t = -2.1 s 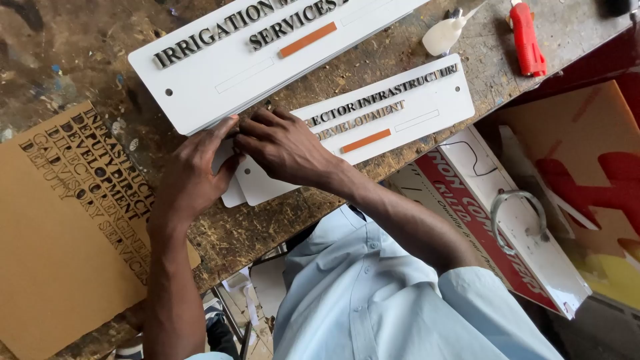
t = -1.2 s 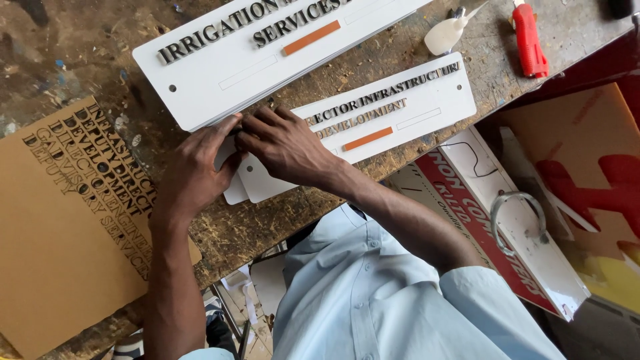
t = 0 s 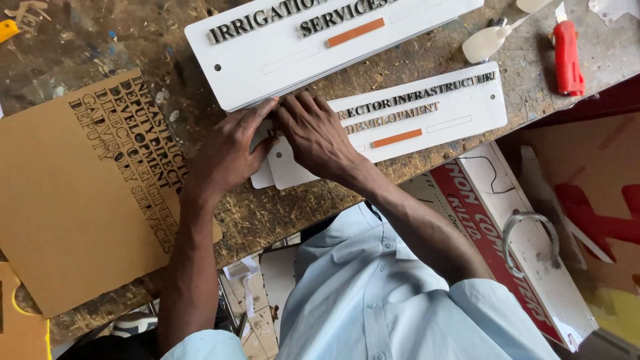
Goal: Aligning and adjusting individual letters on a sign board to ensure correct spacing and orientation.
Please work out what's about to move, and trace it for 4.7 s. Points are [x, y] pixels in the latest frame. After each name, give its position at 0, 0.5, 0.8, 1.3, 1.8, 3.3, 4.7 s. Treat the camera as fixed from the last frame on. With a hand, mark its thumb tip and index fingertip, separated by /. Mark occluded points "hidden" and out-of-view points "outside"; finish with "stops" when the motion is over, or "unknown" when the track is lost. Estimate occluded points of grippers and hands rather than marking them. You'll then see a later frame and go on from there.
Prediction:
left hand: [276, 140]/[279, 97] [275, 140]/[277, 99] [272, 138]/[275, 98] [275, 142]/[276, 96] [276, 144]/[278, 97] [276, 142]/[273, 82] [278, 141]/[274, 84]
right hand: [285, 124]/[285, 120] [308, 98]/[307, 98] [317, 91]/[309, 92] [286, 125]/[274, 134] [285, 123]/[273, 133] [294, 119]/[279, 124] [287, 121]/[278, 125]

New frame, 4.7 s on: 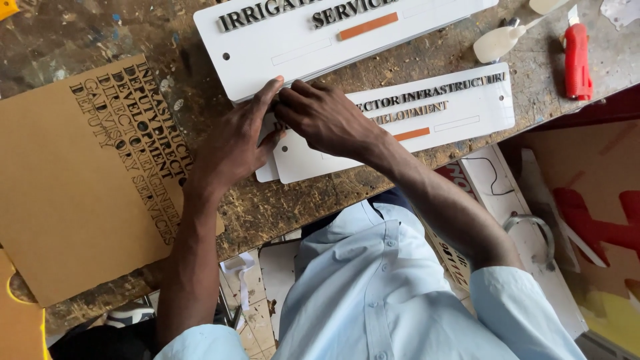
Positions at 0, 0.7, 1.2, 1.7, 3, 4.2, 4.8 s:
left hand: [286, 133]/[286, 74] [283, 136]/[282, 83] [283, 136]/[286, 84] [284, 134]/[287, 83] [287, 134]/[286, 88] stops
right hand: [296, 113]/[287, 117] [330, 84]/[342, 83] [289, 111]/[291, 120] [297, 110]/[290, 121] [296, 110]/[295, 109] [358, 77]/[342, 78] [303, 112]/[297, 116]

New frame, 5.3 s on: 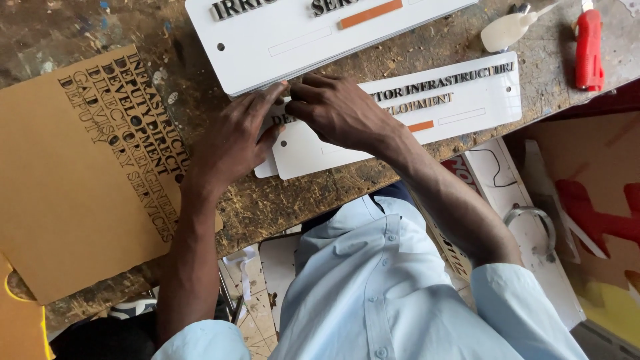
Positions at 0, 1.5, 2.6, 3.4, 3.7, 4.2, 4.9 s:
right hand: [299, 106]/[292, 115] [303, 108]/[294, 114] [299, 115]/[293, 111] [301, 117]/[303, 107] [308, 114]/[305, 109] [339, 67]/[336, 67] [303, 109]/[299, 106]

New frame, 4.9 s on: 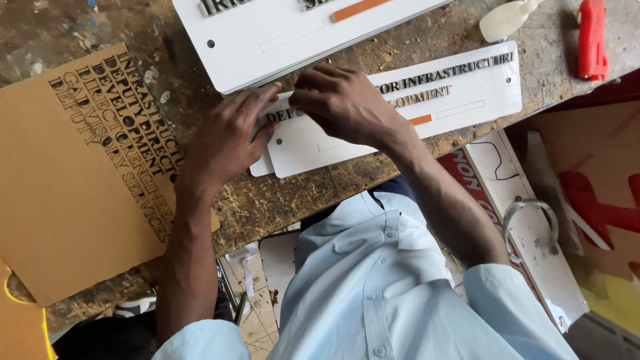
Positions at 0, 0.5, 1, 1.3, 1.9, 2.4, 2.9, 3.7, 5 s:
right hand: [297, 105]/[292, 103] [290, 110]/[286, 106] [295, 108]/[291, 105] [294, 110]/[285, 95] [295, 105]/[298, 101] [340, 61]/[337, 64] [356, 60]/[339, 62] [304, 101]/[302, 98] [304, 107]/[303, 109]

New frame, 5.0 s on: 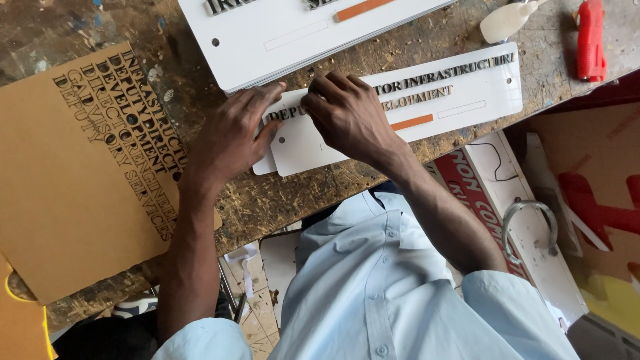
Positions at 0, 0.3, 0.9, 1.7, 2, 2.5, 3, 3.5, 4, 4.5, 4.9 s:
right hand: [308, 106]/[307, 108] [309, 106]/[307, 110] [310, 108]/[306, 109] [310, 111]/[309, 112] [311, 112]/[309, 112] [310, 103]/[309, 103] [345, 61]/[342, 59] [316, 101]/[313, 101] [311, 107]/[309, 106] [313, 110]/[305, 109] [325, 106]/[312, 107]

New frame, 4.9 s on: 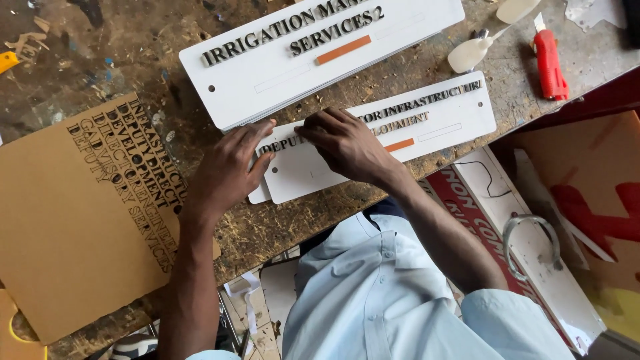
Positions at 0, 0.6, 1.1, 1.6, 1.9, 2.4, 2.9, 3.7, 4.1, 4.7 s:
right hand: [311, 138]/[300, 139] [307, 137]/[303, 136] [308, 141]/[301, 138] [312, 139]/[308, 135] [312, 139]/[310, 135] [312, 157]/[312, 162] [315, 144]/[309, 138] [306, 141]/[302, 138] stops

